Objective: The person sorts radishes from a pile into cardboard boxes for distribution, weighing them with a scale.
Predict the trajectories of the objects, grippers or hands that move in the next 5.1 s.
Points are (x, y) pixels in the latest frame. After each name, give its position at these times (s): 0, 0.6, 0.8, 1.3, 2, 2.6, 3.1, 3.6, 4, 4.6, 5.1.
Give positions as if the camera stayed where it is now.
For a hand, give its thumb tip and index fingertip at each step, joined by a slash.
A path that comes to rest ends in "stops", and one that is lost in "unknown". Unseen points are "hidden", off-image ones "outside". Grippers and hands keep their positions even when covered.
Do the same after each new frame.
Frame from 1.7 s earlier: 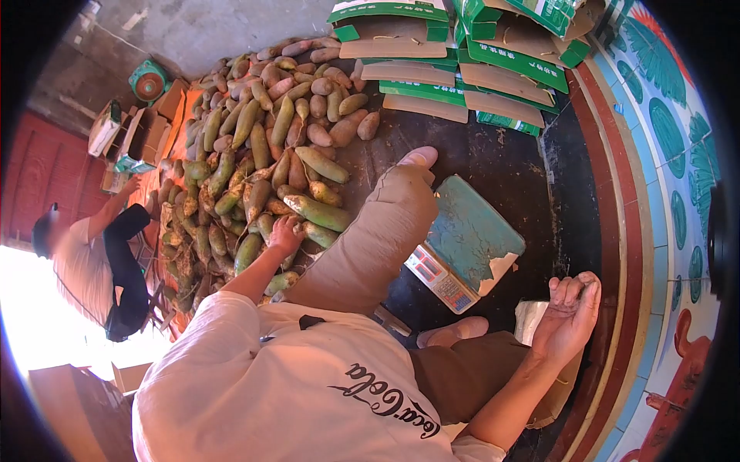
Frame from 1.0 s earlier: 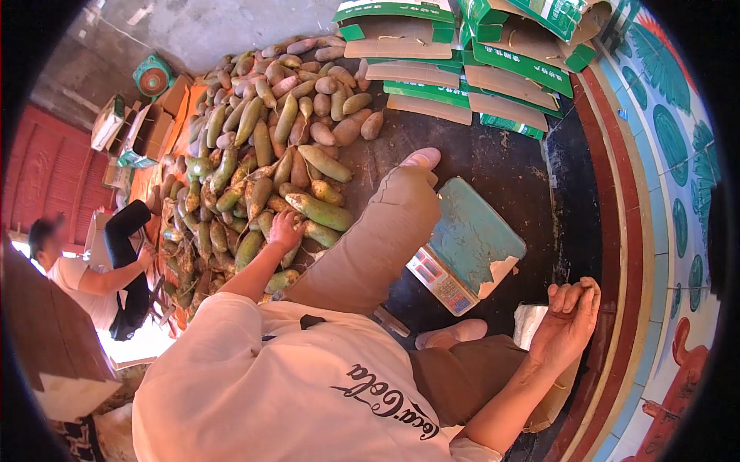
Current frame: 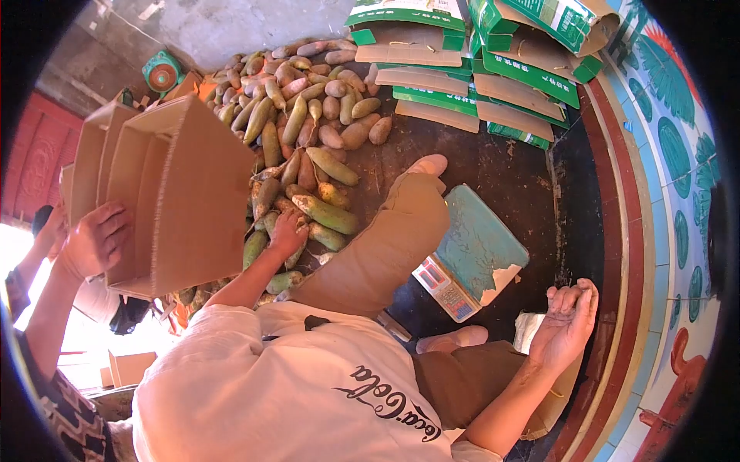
open brown cardboard box: (179, 196) (294, 124) (322, 133) (339, 169) (340, 128) (303, 72) (454, 136) (479, 223) (491, 236) stops
left hand: (305, 230)/(298, 213) (237, 204)/(178, 139) (298, 117)/(271, 37) (320, 148)/(298, 126) (339, 84)/(322, 72) (288, 58)/(272, 58) (459, 194)/(460, 179) (507, 279)/(512, 276) (464, 253)/(481, 221) (451, 207)/(464, 168) (457, 201)/(476, 173)
right hand: (590, 292)/(582, 282) (543, 238)/(536, 229) (522, 223)/(516, 215) (526, 240)/(519, 237) (516, 237)/(510, 236) (528, 259)/(523, 257) (552, 262)/(545, 261) (555, 273)/(549, 271) (567, 279)/(564, 276) (527, 274)/(542, 267) (529, 271)/(541, 266)

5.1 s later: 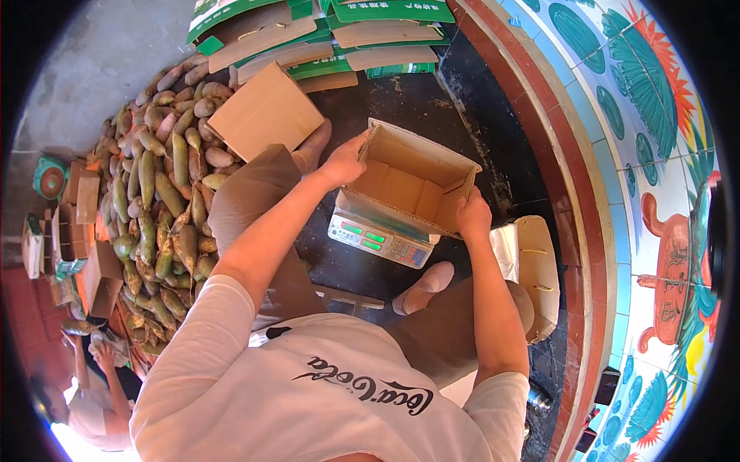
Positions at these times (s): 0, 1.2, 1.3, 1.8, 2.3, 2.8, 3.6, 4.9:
open brown cardboard box: (412, 179) (412, 184) (412, 183) (413, 185) (421, 184) (427, 189) stops
clear plastic bag: hidden hidden hidden hidden hidden (502, 269) (521, 284) (565, 310)
left hand: (360, 165)/(368, 129) (369, 146)/(382, 122) (369, 147)/(382, 123) (367, 150)/(375, 124) (368, 147)/(365, 113) (368, 152)/(361, 117) (361, 158)/(352, 125) (582, 274)/(583, 271)
right hand: (463, 199)/(473, 188) (428, 156)/(431, 150) (427, 157)/(430, 152) (423, 155)/(425, 151) (464, 142)/(468, 127) (526, 287)/(530, 284) (557, 295)/(557, 297) (514, 273)/(524, 263)

